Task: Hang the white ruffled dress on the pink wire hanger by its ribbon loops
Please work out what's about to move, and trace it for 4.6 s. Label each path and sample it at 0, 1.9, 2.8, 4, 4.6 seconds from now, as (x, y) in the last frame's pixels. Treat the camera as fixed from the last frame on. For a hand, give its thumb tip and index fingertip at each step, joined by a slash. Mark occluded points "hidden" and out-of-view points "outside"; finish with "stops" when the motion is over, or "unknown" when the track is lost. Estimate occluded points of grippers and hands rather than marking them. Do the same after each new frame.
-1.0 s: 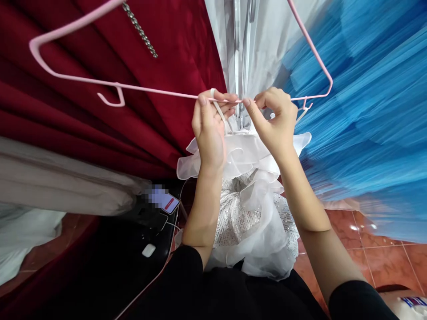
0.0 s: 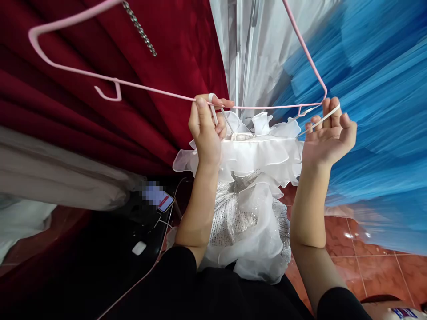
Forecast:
pink wire hanger: (213, 104) (236, 107) (223, 103) (224, 106) (232, 105)
white ruffled dress: (246, 191) (234, 193) (239, 192) (239, 193) (234, 193)
left hand: (200, 97)/(218, 107) (154, 120)/(143, 110) (213, 93)/(215, 96) (216, 115)/(218, 106) (180, 121)/(184, 125)
right hand: (340, 116)/(332, 103) (254, 104)/(248, 106) (294, 117)/(295, 105) (245, 114)/(243, 109) (251, 113)/(248, 107)

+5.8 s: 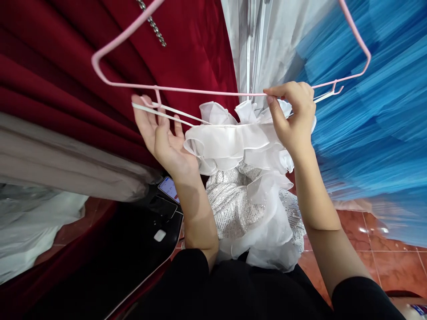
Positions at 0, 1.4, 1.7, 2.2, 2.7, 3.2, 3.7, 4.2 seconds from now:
pink wire hanger: (240, 94) (222, 100) (225, 98) (242, 95) (250, 97) (255, 97) (263, 98) (252, 101)
white ruffled dress: (248, 182) (254, 183) (253, 185) (252, 184) (245, 185) (254, 186) (262, 184) (259, 184)
left hand: (174, 108)/(178, 92) (201, 89)/(219, 99) (203, 89)/(222, 98) (201, 120)/(204, 109) (181, 110)/(186, 111) (228, 94)/(242, 90) (222, 87)/(228, 95) (216, 88)/(223, 98)
right hand: (266, 100)/(262, 95) (363, 101)/(360, 87) (291, 127)/(296, 104) (273, 107)/(278, 87) (276, 107)/(280, 90) (273, 111)/(276, 91) (360, 111)/(375, 98) (348, 96)/(354, 97)

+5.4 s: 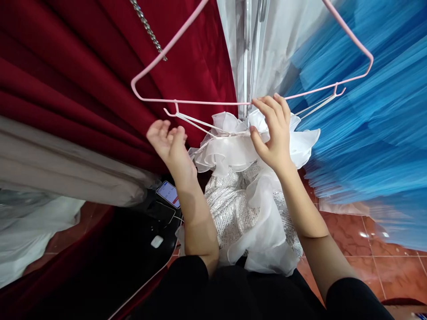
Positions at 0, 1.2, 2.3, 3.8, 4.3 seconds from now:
pink wire hanger: (250, 103) (249, 101) (243, 106) (235, 101) (227, 102)
right hand: (252, 128)/(251, 102) (255, 119)/(251, 103) (257, 118)/(255, 104) (315, 118)/(318, 114) (312, 115)/(309, 120)

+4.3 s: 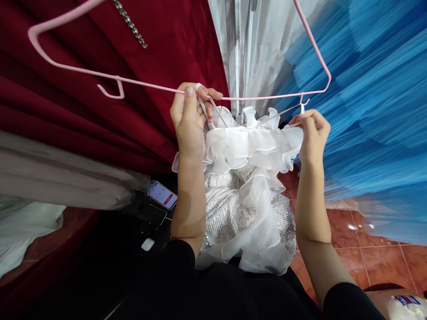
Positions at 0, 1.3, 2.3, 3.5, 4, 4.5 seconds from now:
pink wire hanger: (217, 98) (235, 97) (247, 104) (241, 103) (236, 104) (240, 100)
left hand: (190, 83)/(204, 96) (203, 83)/(216, 99) unknown
right hand: (307, 113)/(304, 119) (251, 113)/(259, 93) (260, 101)/(266, 101) (331, 114)/(341, 101) (334, 110)/(337, 103) (299, 110)/(301, 91)

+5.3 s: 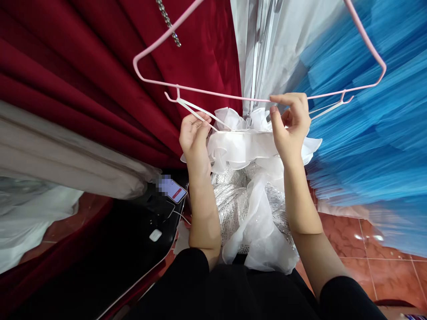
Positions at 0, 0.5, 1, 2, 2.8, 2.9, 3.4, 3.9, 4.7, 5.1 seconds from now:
pink wire hanger: (259, 100) (248, 99) (251, 100) (257, 96) (235, 98) (239, 99) (248, 95) (252, 92) (258, 94) (257, 93)
white ruffled dress: (252, 187) (250, 185) (250, 184) (264, 186) (261, 185) (260, 185) (259, 185) (249, 184) stops
left hand: (208, 121)/(205, 114) (130, 115)/(156, 116) (148, 123)/(148, 108) (245, 94)/(259, 92) (220, 87)/(237, 97) (223, 88)/(240, 97) (231, 84)/(244, 90) (162, 105)/(148, 90) (187, 102)/(172, 95) (176, 114)/(167, 111)
right hand: (273, 107)/(271, 99) (275, 103)/(273, 98) (276, 107)/(274, 100) (277, 108)/(273, 91) (358, 106)/(351, 99) (366, 119)/(358, 112) (274, 104)/(275, 93) (289, 88)/(289, 98) (286, 94)/(288, 102) (280, 96)/(282, 102)

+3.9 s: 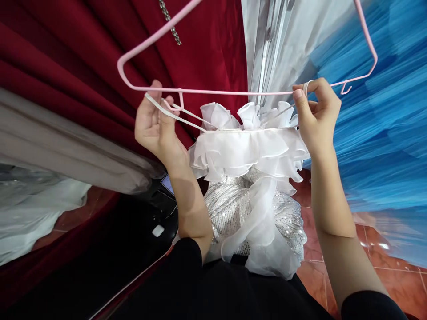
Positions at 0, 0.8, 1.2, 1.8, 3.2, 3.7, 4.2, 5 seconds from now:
pink wire hanger: (259, 93) (266, 96) (264, 94) (264, 99) (261, 96) (260, 103) (271, 100) (260, 100)
white ruffled dress: (252, 187) (255, 187) (255, 188) (263, 188) (264, 187) (257, 188) (250, 184) (262, 190)
left hand: (169, 104)/(156, 88) (194, 102)/(179, 94) (182, 113)/(174, 110) (240, 88)/(245, 92) (203, 132)/(201, 117) (213, 125)/(215, 127) (166, 119)/(168, 99) (233, 101)/(244, 98)
right hand: (298, 90)/(297, 101) (294, 96)/(296, 104) (288, 99)/(290, 104) (321, 121)/(317, 104) (277, 117)/(279, 98) (284, 100)/(284, 103) (277, 97)/(285, 103) (276, 99)/(278, 103)

